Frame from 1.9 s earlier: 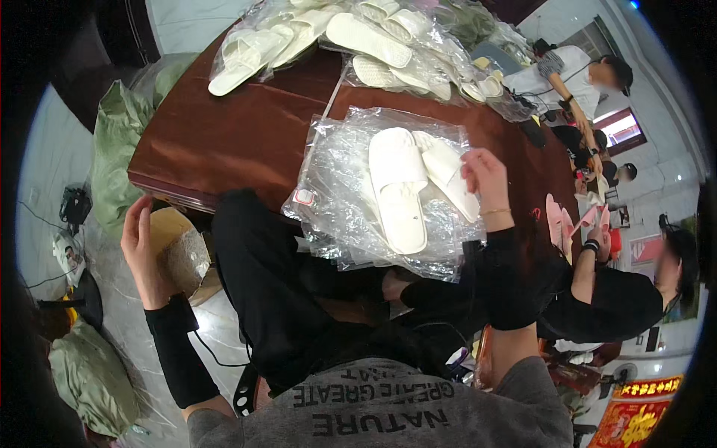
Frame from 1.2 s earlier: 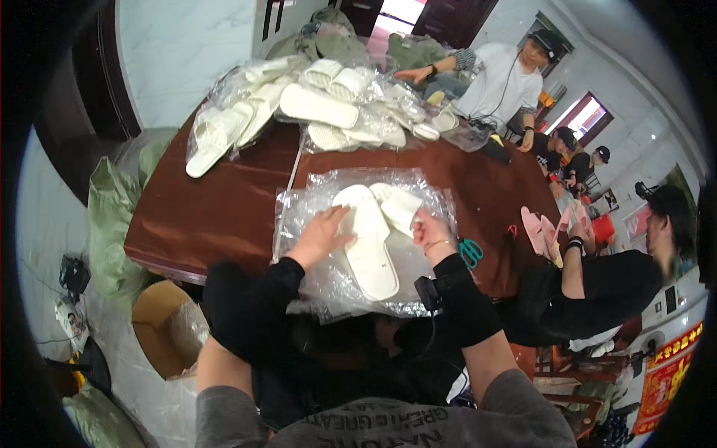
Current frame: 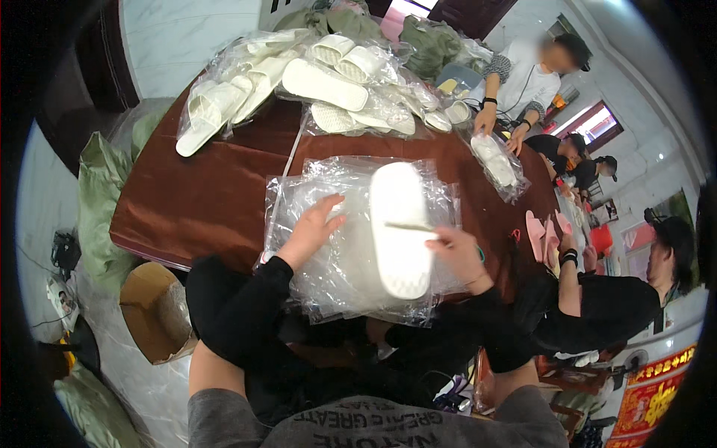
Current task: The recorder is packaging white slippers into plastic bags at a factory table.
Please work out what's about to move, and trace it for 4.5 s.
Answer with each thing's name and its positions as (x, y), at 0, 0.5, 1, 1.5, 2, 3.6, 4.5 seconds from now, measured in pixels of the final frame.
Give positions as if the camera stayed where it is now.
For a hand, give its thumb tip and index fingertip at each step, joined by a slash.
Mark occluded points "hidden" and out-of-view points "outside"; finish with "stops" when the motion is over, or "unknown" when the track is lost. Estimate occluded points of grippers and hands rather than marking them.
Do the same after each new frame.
white slipper: (399, 215) (495, 201) stops
white slipper: (403, 249) (489, 211) stops
stack of clear plastic bags: (358, 239) (369, 239) (377, 239) (387, 242) (389, 250) (381, 234) (395, 237)
left hand: (342, 220)/(343, 200) (311, 213)/(294, 183) (307, 209)/(303, 206) (289, 202)/(297, 206) (307, 213)/(310, 198) (337, 262)/(343, 223) (329, 216)/(309, 188)
right hand: (428, 243)/(432, 233) (422, 275)/(424, 274) (452, 238)/(457, 228) (529, 205)/(495, 194) (498, 203)/(490, 204) (413, 240)/(420, 217) (463, 265)/(470, 255)

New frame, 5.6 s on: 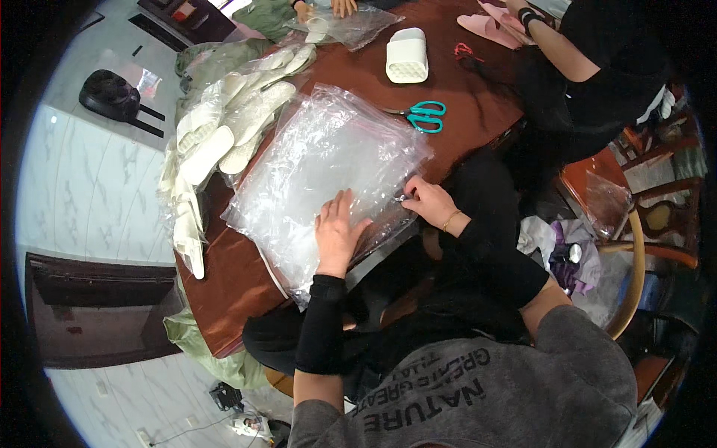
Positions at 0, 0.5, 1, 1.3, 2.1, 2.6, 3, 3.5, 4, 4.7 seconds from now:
stack of clear plastic bags: (325, 188) (317, 191) (317, 190) (314, 175) (312, 200) stops
white slipper: (188, 235) (188, 235) (188, 235) (188, 235) (188, 235) (188, 235) (188, 235) (203, 272) (228, 256) (228, 256)
white slipper: hidden hidden hidden hidden hidden hidden hidden (186, 263) (208, 272) (208, 272)
clear plastic bag: (186, 226) (186, 226) (186, 226) (186, 226) (186, 226) (186, 226) (186, 226) (195, 264) (219, 253) (219, 253)
left hand: (355, 215)/(346, 194) (340, 214)/(330, 201) (323, 209)/(318, 209) (327, 209)/(323, 206) (297, 231)/(264, 207) (316, 240)/(285, 215) (208, 236)/(198, 232) (195, 250)/(195, 254) (226, 355)/(219, 350) (319, 391)/(314, 389)
right hand: (403, 201)/(412, 191) (399, 195)/(402, 191) (392, 185)/(393, 187) (388, 145)/(389, 146) (347, 189)/(327, 161) (299, 183)/(283, 167) (301, 186)/(286, 170) (303, 184)/(288, 168) (303, 180)/(292, 167) (278, 207)/(264, 204)

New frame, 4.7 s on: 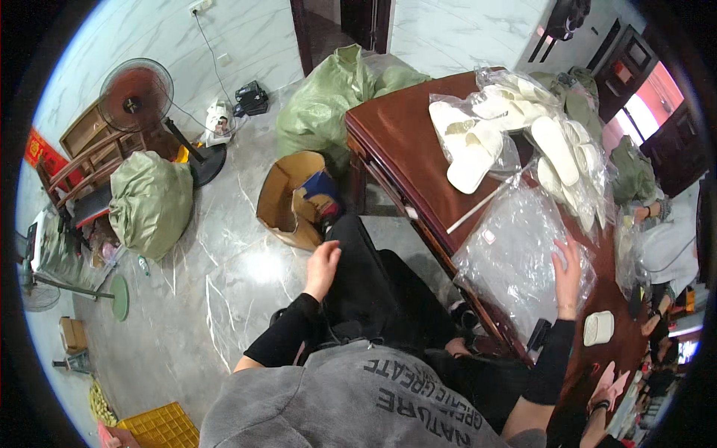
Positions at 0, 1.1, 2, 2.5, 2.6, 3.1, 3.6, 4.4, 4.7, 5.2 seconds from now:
open cardboard box: (294, 202) (294, 202) (273, 189) (210, 265) stops
left hand: (342, 251)/(340, 243) (354, 219)/(355, 219) (289, 192)/(287, 198) (240, 206)/(242, 215) (229, 208)/(232, 218) (210, 231)/(215, 240) (175, 144)/(175, 149) (150, 160)/(151, 166) (166, 141)/(168, 147) (182, 120)/(185, 127)
right hand: (555, 255)/(557, 241) (464, 204)/(465, 197) (380, 145)/(393, 131) (370, 150)/(385, 141) (371, 146)/(386, 142) (311, 75)/(317, 79) (258, 42)/(261, 43) (135, 47)/(135, 48) (128, 69)/(124, 73) (128, 73)/(122, 77)

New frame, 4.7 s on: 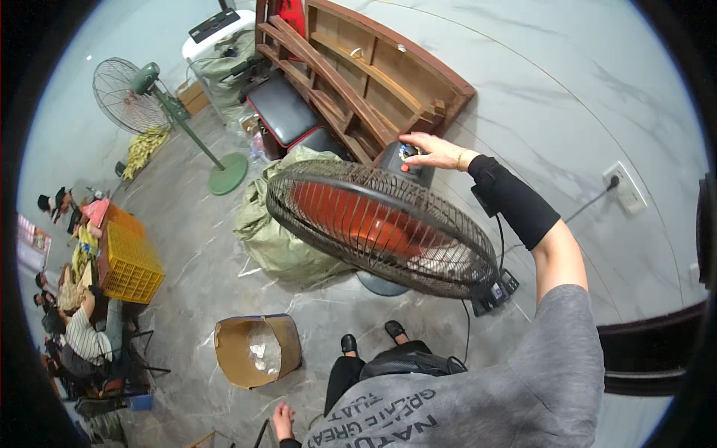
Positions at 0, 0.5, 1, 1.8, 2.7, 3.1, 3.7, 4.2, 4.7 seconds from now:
left hand: (287, 401)/(286, 398) (318, 422)/(316, 420) (325, 433)/(322, 430) outside outside outside outside outside outside
right hand: (406, 163)/(399, 139) (398, 168)/(389, 141) (385, 172)/(370, 151) (122, 420)/(108, 401) outside unknown

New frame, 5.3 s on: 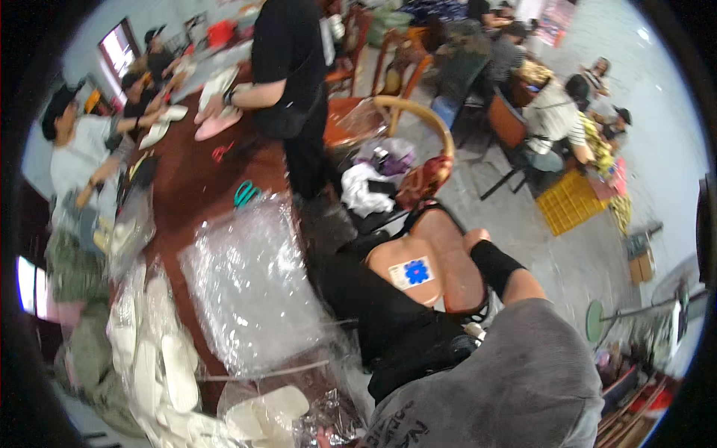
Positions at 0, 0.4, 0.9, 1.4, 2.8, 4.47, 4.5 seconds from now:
stack of clear plastic bags: (255, 286) (255, 286) (255, 286) (255, 286) (245, 300) (234, 296) (234, 296)
clear plastic bag: (330, 398) (325, 397) (325, 403) (322, 404) (254, 297) (251, 305) (251, 305)
left hand: (320, 407)/(324, 406) (321, 422)/(326, 421) (315, 425)/(319, 424) (324, 441)/(325, 438) (265, 364)/(266, 357) (275, 346)/(252, 353) (275, 342)/(251, 349)
right hand: (460, 244)/(463, 245) (407, 262)/(417, 243) (400, 258)/(400, 235) (384, 232)/(381, 224) (266, 218)/(251, 219) (254, 311)/(243, 316) (250, 307)/(237, 312)

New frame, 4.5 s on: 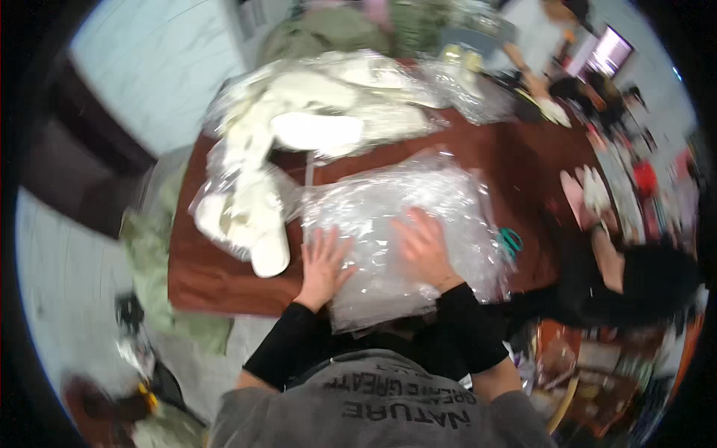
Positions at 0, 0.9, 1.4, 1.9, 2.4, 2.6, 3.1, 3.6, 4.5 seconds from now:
white slipper: (263, 224) (292, 218) (422, 246) (417, 230) (393, 224) (385, 229) (385, 228) (521, 205) (505, 238)
white slipper: (222, 224) (244, 233) (368, 285) (379, 277) (379, 277) (379, 277) (383, 277) (499, 244) (468, 263)
clear plastic bag: (241, 213) (248, 211) (376, 260) (388, 264) (397, 260) (391, 263) (392, 260) (392, 257) (395, 253)
left hand: (353, 267)/(351, 237) (223, 194)/(218, 194) (351, 231)/(346, 212) (336, 243)/(328, 221) stops
right hand: (400, 253)/(398, 235) (409, 247)/(411, 221) (418, 247)/(420, 222) (465, 228)/(462, 220) (440, 225)/(433, 219) (433, 233)/(429, 230) (424, 240)/(422, 236) (547, 229)/(543, 226) (520, 274)/(514, 267)

